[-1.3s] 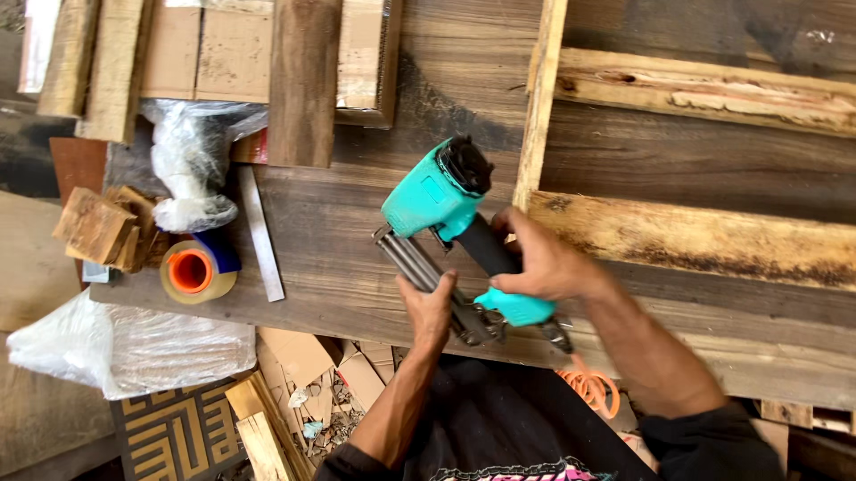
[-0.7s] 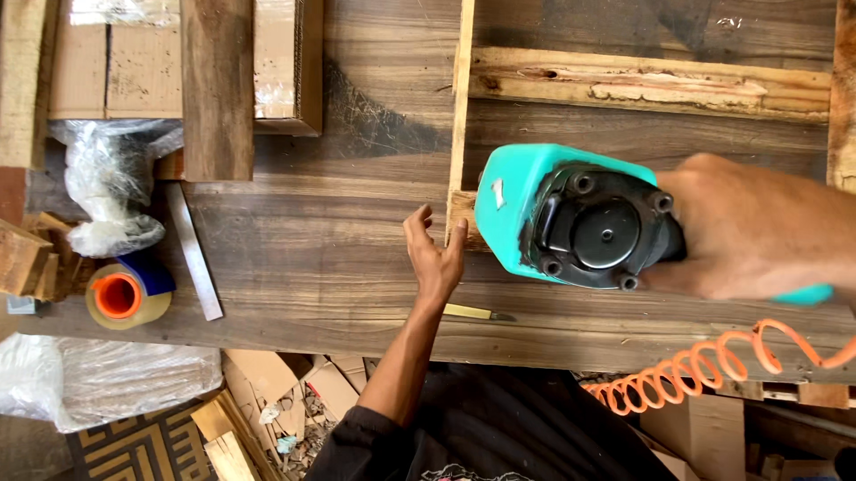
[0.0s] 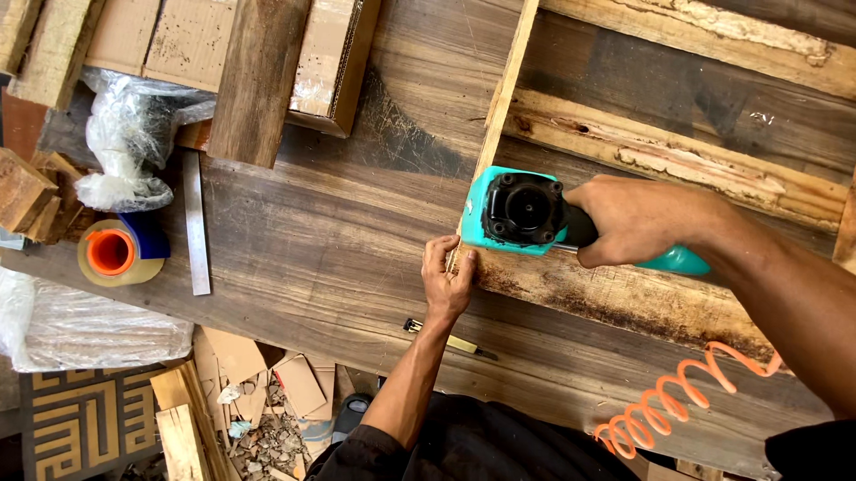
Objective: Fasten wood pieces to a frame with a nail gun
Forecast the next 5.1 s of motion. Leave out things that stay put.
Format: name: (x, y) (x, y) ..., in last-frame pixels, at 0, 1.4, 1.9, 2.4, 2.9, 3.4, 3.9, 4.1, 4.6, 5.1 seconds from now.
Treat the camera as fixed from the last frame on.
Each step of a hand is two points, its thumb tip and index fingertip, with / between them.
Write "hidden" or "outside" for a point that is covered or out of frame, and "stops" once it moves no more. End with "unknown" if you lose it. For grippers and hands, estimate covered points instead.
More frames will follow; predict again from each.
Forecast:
teal pneumatic nail gun: (542, 216) (577, 229) (524, 270) (513, 276) (512, 277) (513, 277) (556, 249) (538, 255) (525, 256) (517, 259)
long dark-stained wooden plank: (622, 301) (625, 320) (634, 342) stops
left hand: (470, 252)/(461, 242) (485, 267)/(411, 239) (487, 272)/(412, 248) (492, 282)/(412, 248) (495, 283)/(412, 254) (491, 280)/(412, 253) (497, 284)/(414, 254) stops
right hand: (591, 258)/(588, 241) (616, 283)/(632, 263) (578, 309)/(581, 296) (560, 314)/(560, 301) (558, 314)/(560, 302) (556, 316)/(555, 300) (580, 302)/(584, 284) (567, 308)/(575, 288) (555, 303)/(560, 285) (558, 308)/(556, 289)

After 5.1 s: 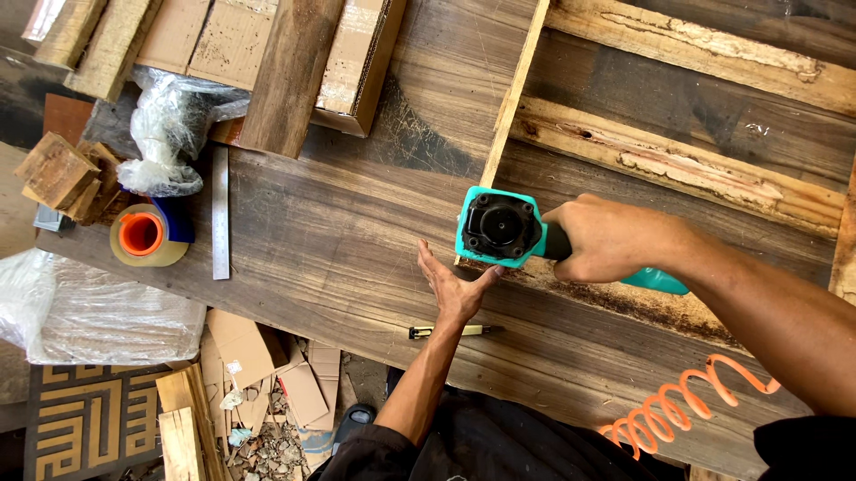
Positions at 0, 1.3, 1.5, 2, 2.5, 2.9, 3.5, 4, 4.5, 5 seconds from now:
teal pneumatic nail gun: (519, 231) (539, 186) (539, 189) (588, 232) (506, 272) (678, 309) outside outside outside outside
slatted wooden frame: (679, 164) (679, 164) (679, 164) (679, 164) (679, 164) (679, 164) (679, 164) (657, 156) (653, 147) (653, 149)
long dark-stained wooden plank: (629, 301) (629, 301) (629, 301) (629, 301) (629, 301) (629, 301) (829, 351) (774, 333) (788, 328) (772, 324)
left hand: (502, 270)/(420, 238) (501, 271)/(422, 235) (503, 271)/(440, 229) (498, 273)/(467, 225) (460, 270)/(442, 244) (547, 282)/(546, 263) (831, 382)/outside (819, 374)/(841, 359) (786, 373)/(809, 361) (835, 329)/outside
right hand: (557, 274)/(556, 260) (564, 241)/(582, 234) (561, 240)/(573, 233) (598, 284)/(587, 243) (524, 327)/(506, 260) (612, 350)/(634, 294) outside (774, 436)/(815, 430) (743, 434)/(791, 426) (761, 366)/(786, 362)

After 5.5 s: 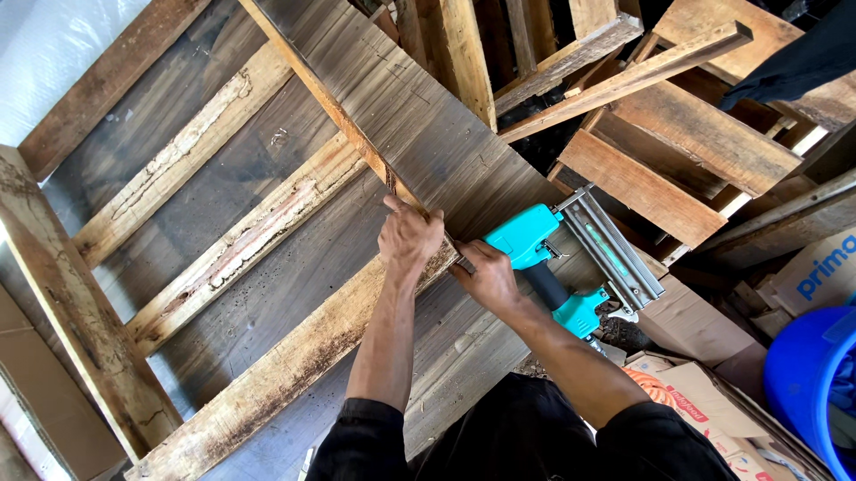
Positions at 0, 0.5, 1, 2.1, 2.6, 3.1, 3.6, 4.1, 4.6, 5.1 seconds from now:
teal pneumatic nail gun: (559, 263) (559, 263) (559, 263) (548, 255) (559, 254) (566, 274) (431, 217) (434, 198) (433, 208) (461, 229)
long dark-stained wooden plank: (294, 358) (291, 363) (291, 366) (284, 370) (304, 347) (281, 378) stops
left hand: (435, 219)/(400, 206) (440, 213)/(409, 209) (434, 214)/(394, 181) (431, 206)/(423, 204) (432, 195)/(415, 193) (375, 200)/(361, 188) (355, 222)/(345, 201) (354, 223)/(346, 200) (359, 219)/(351, 198) (360, 217)/(356, 195)
right hand: (450, 265)/(454, 246) (455, 263)/(463, 263) (459, 265)/(470, 266) (509, 286)/(560, 228) (530, 297)/(560, 245) (621, 305)/(585, 242) (521, 208)/(518, 204) (522, 189)/(507, 190) (518, 198)/(509, 203) (555, 212)/(549, 218)

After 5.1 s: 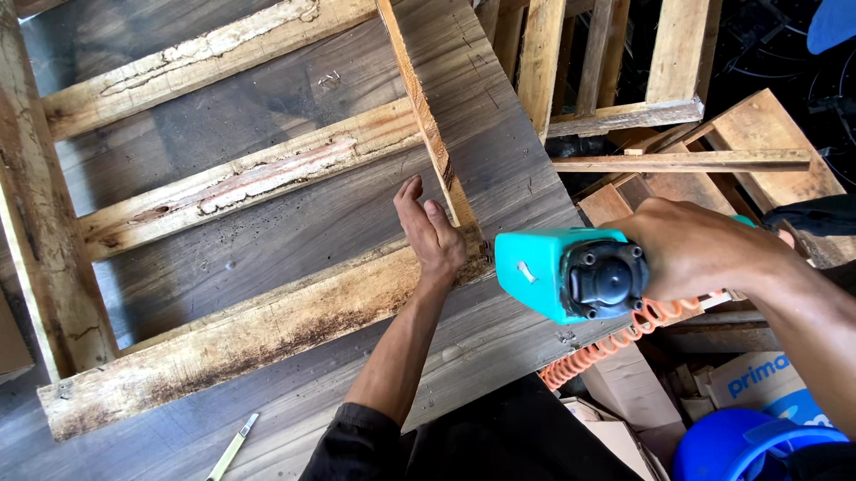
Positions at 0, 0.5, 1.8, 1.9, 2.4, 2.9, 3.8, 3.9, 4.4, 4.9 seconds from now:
teal pneumatic nail gun: (582, 271) (564, 268) (574, 294) (576, 294) (584, 326) (580, 316) (573, 325) (575, 331) (588, 319) (564, 305)
left hand: (426, 205)/(420, 178) (433, 202)/(424, 177) (432, 200)/(427, 180) (433, 200)/(428, 180) (438, 196)/(432, 178) (438, 197)/(432, 179) (439, 201)/(432, 181) (438, 197)/(430, 180) (477, 237)/(464, 206) (477, 278)/(470, 212)
right hand: (642, 276)/(635, 280) (622, 271)/(612, 271) (624, 309)/(607, 296) (633, 307)/(619, 299) (630, 341)/(609, 332) (626, 333)/(607, 322) (615, 350)/(612, 330) (626, 356)/(602, 333) (595, 355)/(601, 316) (532, 339)/(551, 293)

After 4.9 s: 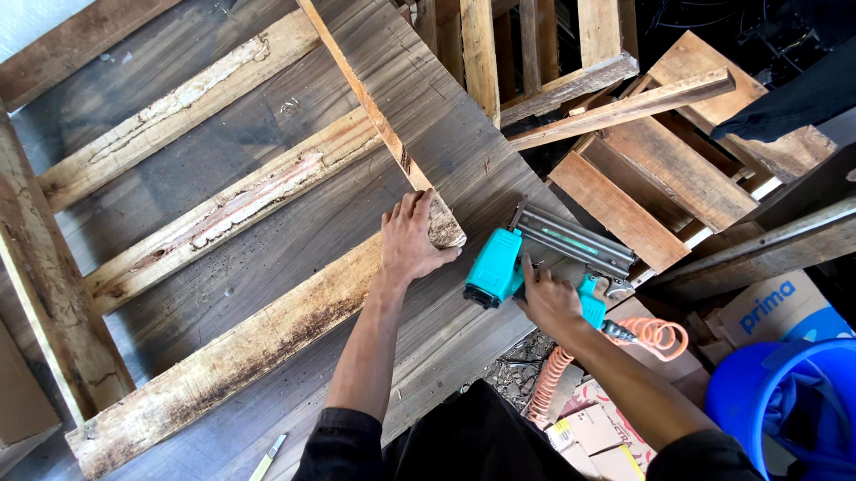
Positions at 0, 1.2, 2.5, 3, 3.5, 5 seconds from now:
teal pneumatic nail gun: (542, 265) (534, 268) (592, 282) (547, 277) (523, 271) hidden
left hand: (450, 252)/(431, 193) (440, 229)/(426, 193) (521, 357)/(502, 255) (494, 342)/(467, 279) (451, 335)/(438, 300) outside
right hand: (520, 304)/(527, 256) (524, 309)/(535, 261) (587, 320)/(580, 276) (556, 303)/(550, 297) (536, 291)/(552, 294) outside

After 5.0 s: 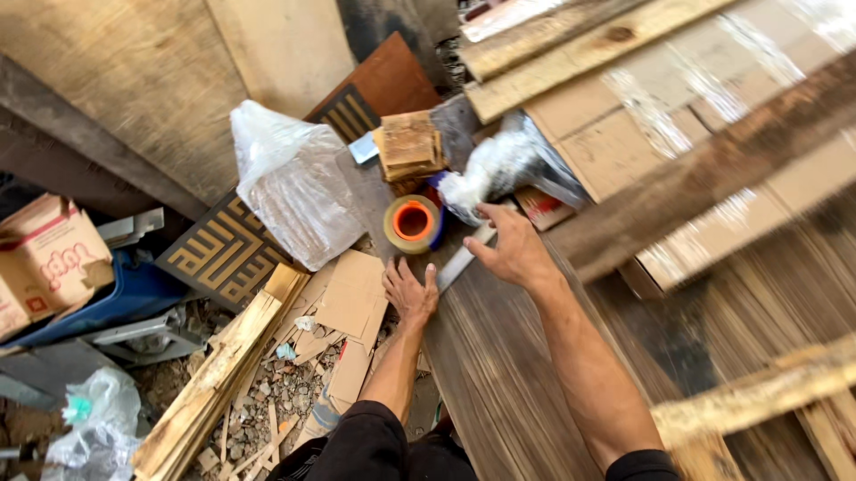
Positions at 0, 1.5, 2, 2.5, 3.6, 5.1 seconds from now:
small square wood block: (408, 139) (408, 139) (408, 139) (408, 139) (549, 239) outside
left hand: (432, 267)/(404, 258) (436, 260)/(400, 251) (437, 256)/(400, 247) (440, 255)/(399, 251) (445, 254)/(397, 242) outside
right hand: (467, 242)/(477, 208) (363, 169)/(358, 158) (358, 167)/(360, 157) (344, 150)/(340, 150) (581, 244)/(532, 208) outside

